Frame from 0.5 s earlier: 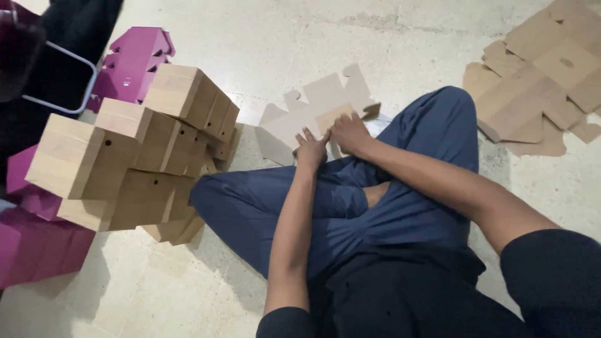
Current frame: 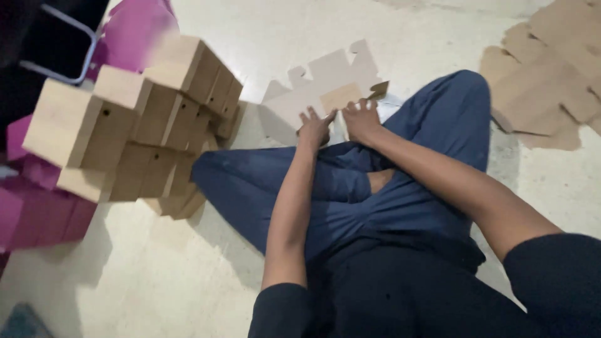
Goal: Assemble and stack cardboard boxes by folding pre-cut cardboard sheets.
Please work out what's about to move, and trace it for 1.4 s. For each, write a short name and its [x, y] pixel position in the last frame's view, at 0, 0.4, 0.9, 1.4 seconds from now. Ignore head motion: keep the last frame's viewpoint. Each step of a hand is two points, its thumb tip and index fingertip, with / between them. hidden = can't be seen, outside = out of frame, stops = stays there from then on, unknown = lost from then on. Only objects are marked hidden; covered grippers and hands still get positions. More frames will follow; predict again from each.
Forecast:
flat pre-cut cardboard box blank: [322, 94] [324, 92] [324, 94] [342, 94]
left hand: [325, 128]/[333, 111] [322, 128]/[332, 114] [320, 126]/[330, 116] [312, 124]/[316, 111]
right hand: [351, 123]/[346, 111] [356, 124]/[360, 109] [354, 124]/[363, 107] [337, 140]/[321, 114]

